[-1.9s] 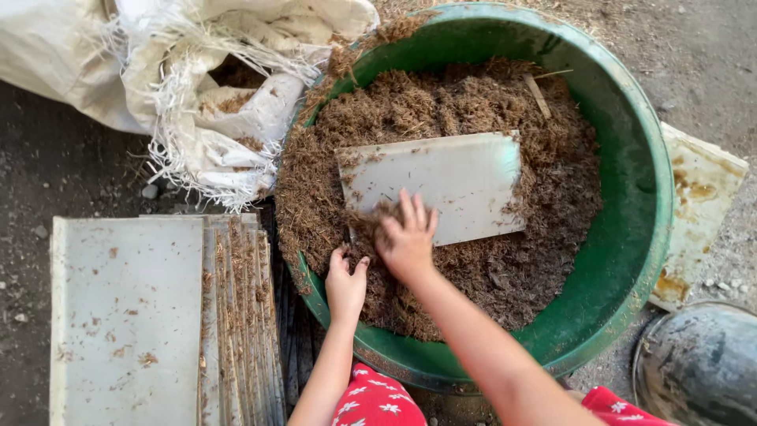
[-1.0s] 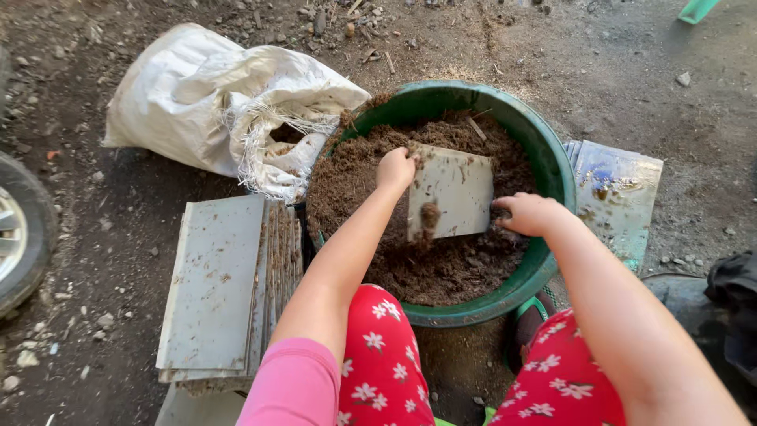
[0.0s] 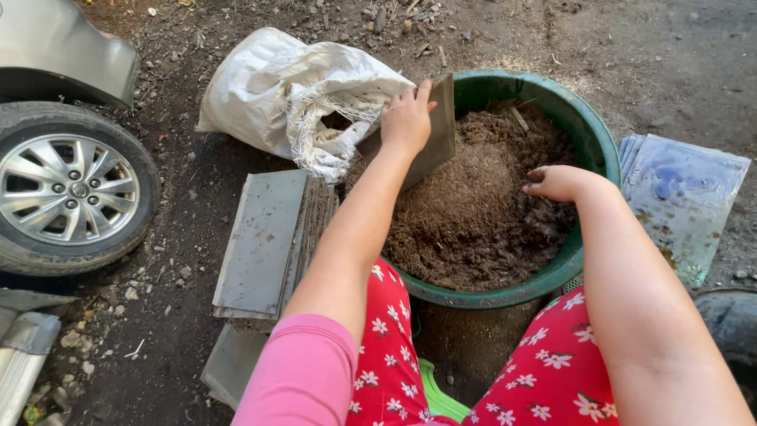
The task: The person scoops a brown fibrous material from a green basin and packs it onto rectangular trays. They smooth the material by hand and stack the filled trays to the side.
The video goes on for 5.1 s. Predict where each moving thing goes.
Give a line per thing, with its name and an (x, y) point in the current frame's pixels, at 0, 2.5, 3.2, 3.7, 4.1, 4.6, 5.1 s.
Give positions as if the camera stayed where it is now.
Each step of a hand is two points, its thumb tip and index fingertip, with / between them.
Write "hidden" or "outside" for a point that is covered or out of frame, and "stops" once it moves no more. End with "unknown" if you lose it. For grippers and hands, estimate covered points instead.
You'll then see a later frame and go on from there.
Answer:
stained gray rectangular tray: (680, 207) (680, 207) (713, 183) (589, 139) (438, 172) stops
right hand: (518, 192)/(524, 172) (674, 281)/(668, 281) outside (648, 91)/(643, 93) (531, 133)/(549, 127) (470, 266)/(503, 241) (451, 277)/(458, 254)

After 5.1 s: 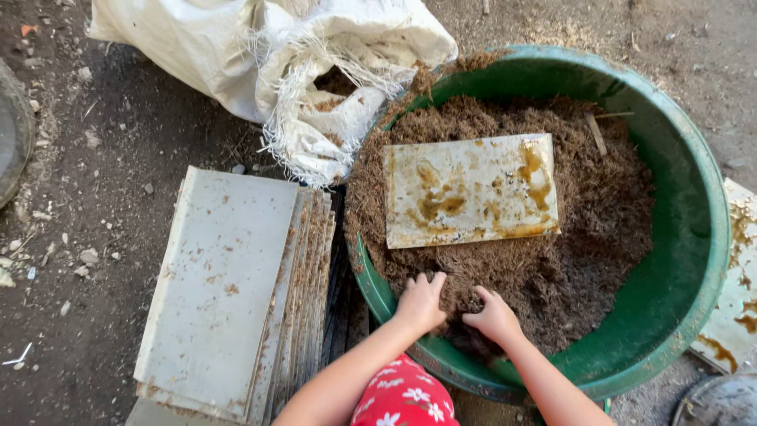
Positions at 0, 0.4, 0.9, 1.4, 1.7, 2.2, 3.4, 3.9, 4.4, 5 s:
stained gray rectangular tray: (471, 191) (471, 191) (477, 189) (484, 192) (480, 196) (468, 210) (472, 205) (478, 208) (487, 210) (493, 210)
clump of brown fiber: (459, 305) (450, 212) (483, 195) (522, 207) (491, 221) (420, 215) (447, 240) (422, 226) (423, 244) (425, 240)
left hand: (437, 307)/(440, 271) (414, 211)/(386, 186) (391, 224)/(378, 209) (420, 224)/(414, 219) (407, 230)/(405, 222) (387, 252)/(380, 240) (384, 256)/(375, 243) (392, 256)/(389, 247) (407, 271)/(404, 267) (406, 276)/(403, 267)
right hand: (464, 317)/(472, 284) (468, 203)/(495, 170) (460, 216)/(458, 200) (495, 212)/(505, 199) (490, 228)/(481, 225) (427, 223)/(416, 210) (455, 246)/(446, 229) (433, 244)/(417, 219) (419, 258)/(406, 239) (415, 252)/(405, 235)

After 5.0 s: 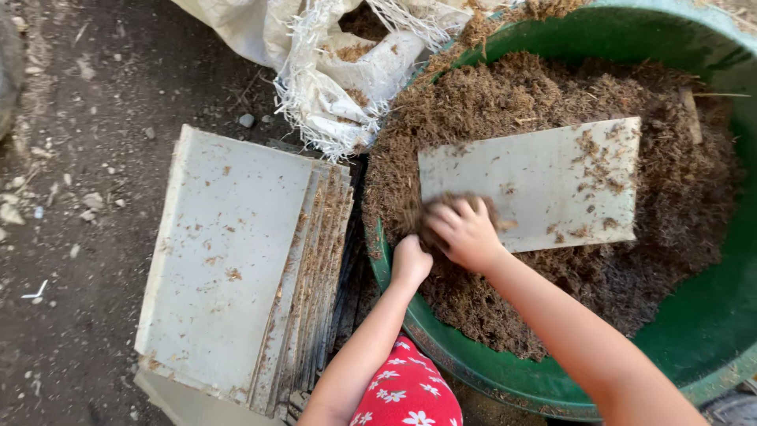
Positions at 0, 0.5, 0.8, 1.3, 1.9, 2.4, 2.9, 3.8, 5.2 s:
stained gray rectangular tray: (529, 187) (522, 187) (515, 186) (497, 190) (531, 191) (536, 189) (526, 191) (538, 190) (509, 202)
clump of brown fiber: (452, 220) (449, 175) (488, 259) (477, 173) (590, 261) (562, 270) (535, 280) (634, 207) (551, 233)
left hand: (424, 251)/(421, 241) (399, 193)/(396, 179) (415, 198)/(407, 180) (404, 197)/(394, 182) (468, 164)/(467, 146) (430, 201)/(468, 189) (422, 211)/(421, 185) (459, 220)/(440, 205) (420, 217)/(398, 204)
right hand: (439, 232)/(430, 213) (443, 190)/(447, 169) (475, 255)/(471, 247) (473, 178)/(474, 150) (568, 253)/(594, 244) (464, 307)/(511, 267) (501, 294)/(526, 262) (605, 202)/(633, 195) (532, 233)/(546, 219)

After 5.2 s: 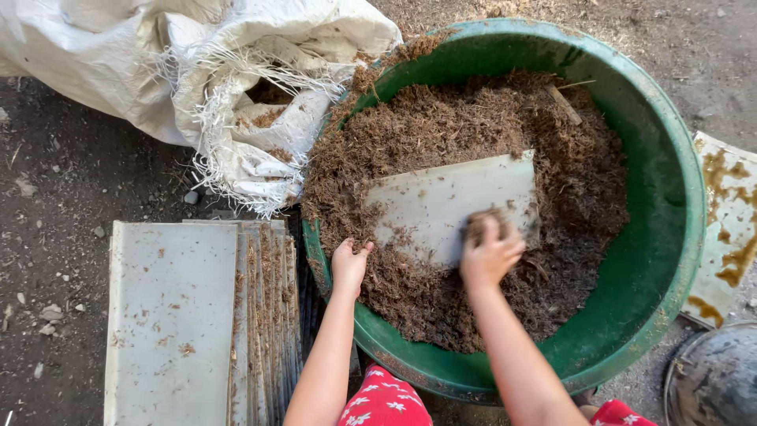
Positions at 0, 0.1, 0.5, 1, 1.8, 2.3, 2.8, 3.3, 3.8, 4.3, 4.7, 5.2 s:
stained gray rectangular tray: (452, 211) (455, 211) (451, 210) (470, 207) (475, 205) (473, 211) (459, 218) (421, 189) (441, 189) (445, 187) (441, 195) (438, 204)
clump of brown fiber: (488, 231) (428, 253) (541, 224) (447, 158) (366, 187) (400, 244) (554, 251) (540, 276) (454, 305) (432, 247) (503, 141) (465, 115)
left hand: (371, 245)/(351, 237) (371, 243)/(351, 236) (377, 240)/(356, 234) (399, 279)/(399, 269) (393, 278)/(389, 260) (389, 278)/(387, 263) (377, 236)/(363, 231) (341, 225)/(326, 222) (369, 234)/(346, 221) (371, 230)/(347, 215) (368, 234)/(346, 220) (366, 234)/(341, 219)
right hand: (473, 234)/(480, 219) (423, 266)/(421, 247) (508, 219)/(528, 209) (425, 173)/(429, 149) (377, 207)/(351, 187) (386, 263)/(375, 242) (531, 257)/(554, 230) (486, 309)/(526, 274) (419, 343)/(441, 299) (422, 275)/(431, 227) (471, 160)/(473, 137) (452, 134)/(457, 103)

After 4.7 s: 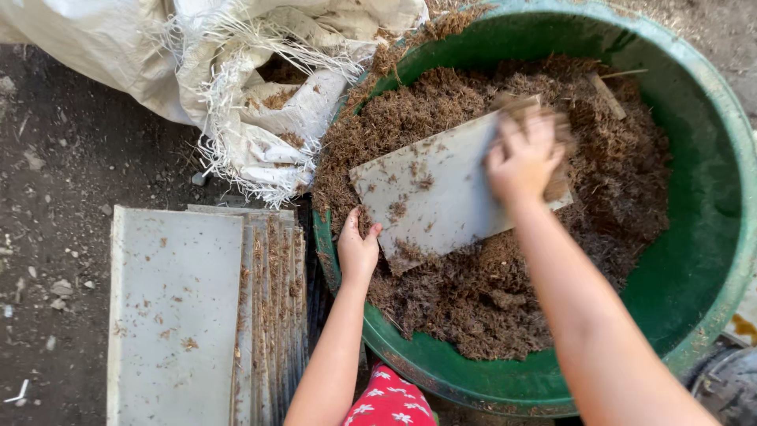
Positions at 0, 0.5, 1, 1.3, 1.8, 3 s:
stained gray rectangular tray: (459, 186) (455, 194) (459, 181) (473, 178) (468, 185) (256, 180)
clump of brown fiber: (532, 130) (492, 100) hidden hidden hidden hidden
left hand: (380, 224)/(358, 208) (377, 224)/(352, 207) (380, 221)/(359, 206) (356, 246)/(366, 241) (401, 170)/(389, 142) (113, 267)/(118, 261)
right hand: (495, 150)/(499, 125) (476, 120)/(483, 87) (452, 186)/(477, 155) (369, 194)/(368, 160) (543, 244)/(574, 222) (486, 314)/(498, 268)

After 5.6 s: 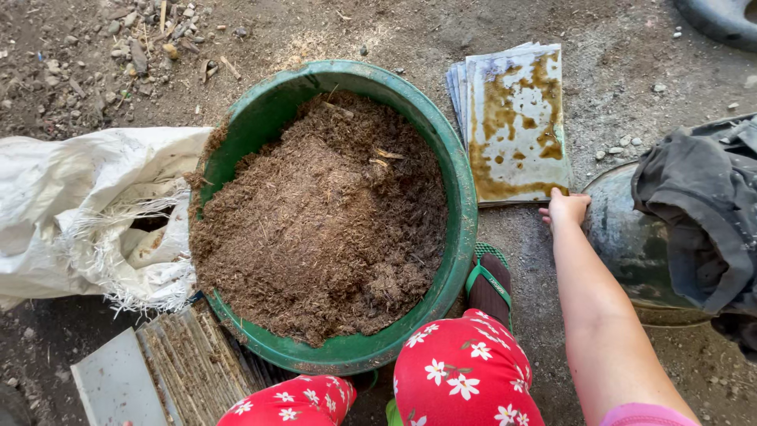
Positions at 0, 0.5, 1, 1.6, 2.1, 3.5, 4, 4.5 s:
right hand: (553, 183)/(575, 189) (557, 175)/(573, 186) (555, 181)/(552, 188) (563, 189)/(537, 201) (574, 183)/(548, 198) (475, 185)/(473, 172) (459, 196)/(459, 171) (465, 203)/(456, 185)

